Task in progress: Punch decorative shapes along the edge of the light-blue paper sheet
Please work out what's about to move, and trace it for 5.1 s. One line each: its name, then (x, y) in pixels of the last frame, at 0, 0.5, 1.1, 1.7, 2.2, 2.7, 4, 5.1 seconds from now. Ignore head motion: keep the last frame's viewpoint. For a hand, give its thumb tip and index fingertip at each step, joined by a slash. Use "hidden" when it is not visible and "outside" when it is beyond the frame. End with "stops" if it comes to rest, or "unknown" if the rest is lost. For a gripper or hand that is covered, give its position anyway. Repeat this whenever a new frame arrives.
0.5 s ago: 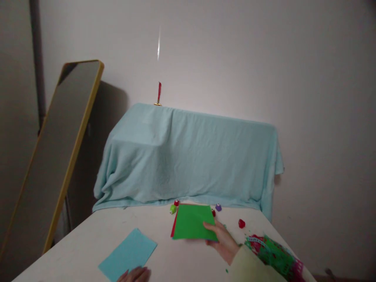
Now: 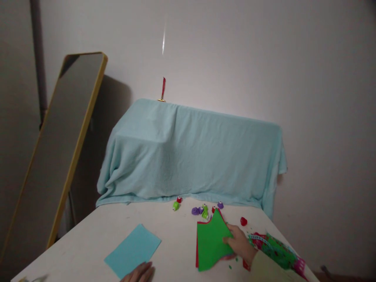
stack of green, red and pink paper sheets: (213, 241) (256, 234) (255, 229) (210, 220) (229, 227) (227, 219) (249, 281) (274, 263)
purple craft punch with eye: (214, 220) (214, 220) (212, 216) (191, 201) (192, 202) (195, 204) stops
green craft punch with eye: (205, 215) (205, 215) (199, 212) (193, 210) (193, 211) hidden hidden hidden
purple craft punch with eye: (195, 211) (195, 211) (195, 210) (180, 200) hidden hidden hidden hidden
right hand: (227, 239)/(221, 228) (267, 237)/(259, 225) (267, 234)/(261, 224) (219, 224)/(216, 214) (238, 232)/(234, 222) (236, 225)/(233, 217) (259, 262)/(252, 250) (288, 255)/(273, 246)

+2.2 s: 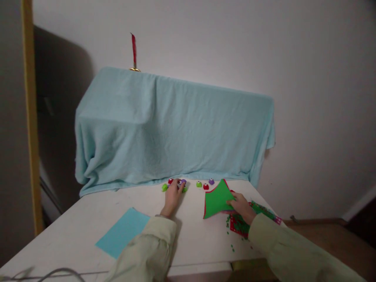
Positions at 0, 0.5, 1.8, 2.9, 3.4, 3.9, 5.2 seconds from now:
stack of green, red and pink paper sheets: (219, 200) (216, 194) (235, 241) (256, 225) (258, 228) hidden (287, 216)
right hand: (227, 203)/(223, 195) (225, 198)/(222, 192) (244, 227)/(238, 218) (269, 219)/(257, 212) (269, 221)/(256, 214) unknown

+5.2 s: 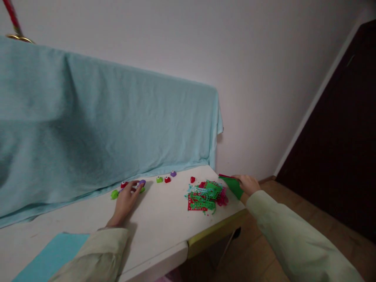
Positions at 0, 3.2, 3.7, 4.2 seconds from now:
purple craft punch with eye: (142, 183) hidden (152, 195) (152, 195)

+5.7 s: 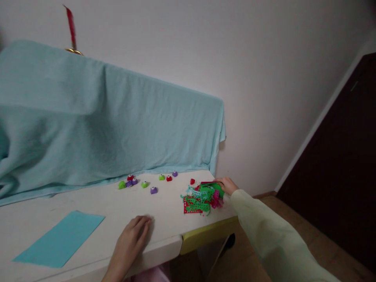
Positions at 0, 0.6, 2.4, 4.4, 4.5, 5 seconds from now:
stack of green, red and pink paper sheets: (214, 187) (207, 188) (198, 171) (213, 192) (210, 198) (204, 186)
pile of punched paper scraps: (201, 199) (200, 203) (199, 196) (193, 181) (193, 181) (187, 175)
left hand: (149, 225)/(152, 221) (151, 227)/(154, 222) (154, 229)/(156, 226) stops
right hand: (218, 183)/(212, 182) (218, 185)/(210, 184) (203, 168)/(201, 169) (217, 179)/(209, 183) (215, 184)/(207, 189) (210, 178)/(203, 180)

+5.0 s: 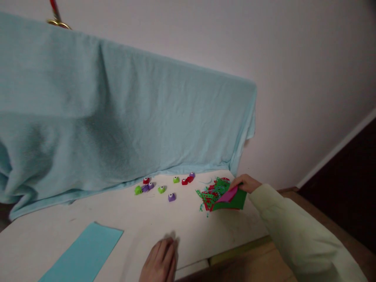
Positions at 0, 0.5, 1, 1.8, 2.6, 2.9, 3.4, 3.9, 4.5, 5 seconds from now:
stack of green, red and pink paper sheets: (230, 199) (227, 199) (224, 198) (216, 194) (223, 180) (210, 189) (203, 198) (198, 194) (193, 190) (160, 180)
purple craft punch with eye: (145, 189) (145, 189) (145, 189) (145, 189) (145, 189) (145, 189) (145, 189) (145, 189) (145, 189) (134, 189)
pile of punched paper scraps: (214, 193) (216, 195) (220, 199) stops
left hand: (177, 257)/(178, 243) (176, 257)/(178, 243) (174, 257)/(178, 244) (174, 257)/(178, 243) (174, 258)/(178, 243) (174, 257)/(178, 244) (170, 255)/(176, 249) (140, 230)/(142, 219) (162, 195)/(164, 192) (146, 200)/(144, 188)

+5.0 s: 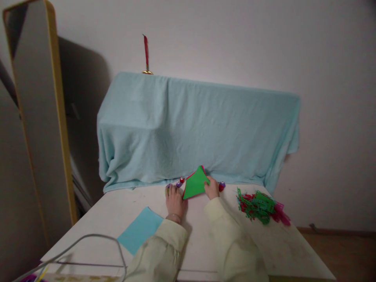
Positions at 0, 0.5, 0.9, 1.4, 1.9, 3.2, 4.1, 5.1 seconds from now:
light-blue paper sheet: (140, 230) (140, 230) (140, 230) (140, 230) (140, 230) (145, 232) (181, 198) (195, 194)
stack of green, red and pink paper sheets: (196, 183) (203, 199) (240, 216) (270, 204) (218, 227) (209, 229) stops
purple craft punch with eye: hidden hidden hidden hidden (175, 202) (184, 196) (199, 184) (211, 188)
purple craft punch with eye: (174, 187) (166, 186) stops
left hand: (183, 198)/(182, 188) (179, 196)/(179, 187) (180, 194)/(181, 186) (178, 192)/(176, 192) (170, 213)/(174, 209) (133, 228)/(134, 222) (172, 186)/(170, 186) (193, 191)/(189, 188)
right hand: (206, 183)/(204, 178) (216, 197)/(211, 190) (255, 214)/(248, 205) (290, 209)/(286, 201) (236, 230)/(234, 223) (242, 228)/(237, 219) (198, 185)/(202, 183) (213, 189)/(212, 185)

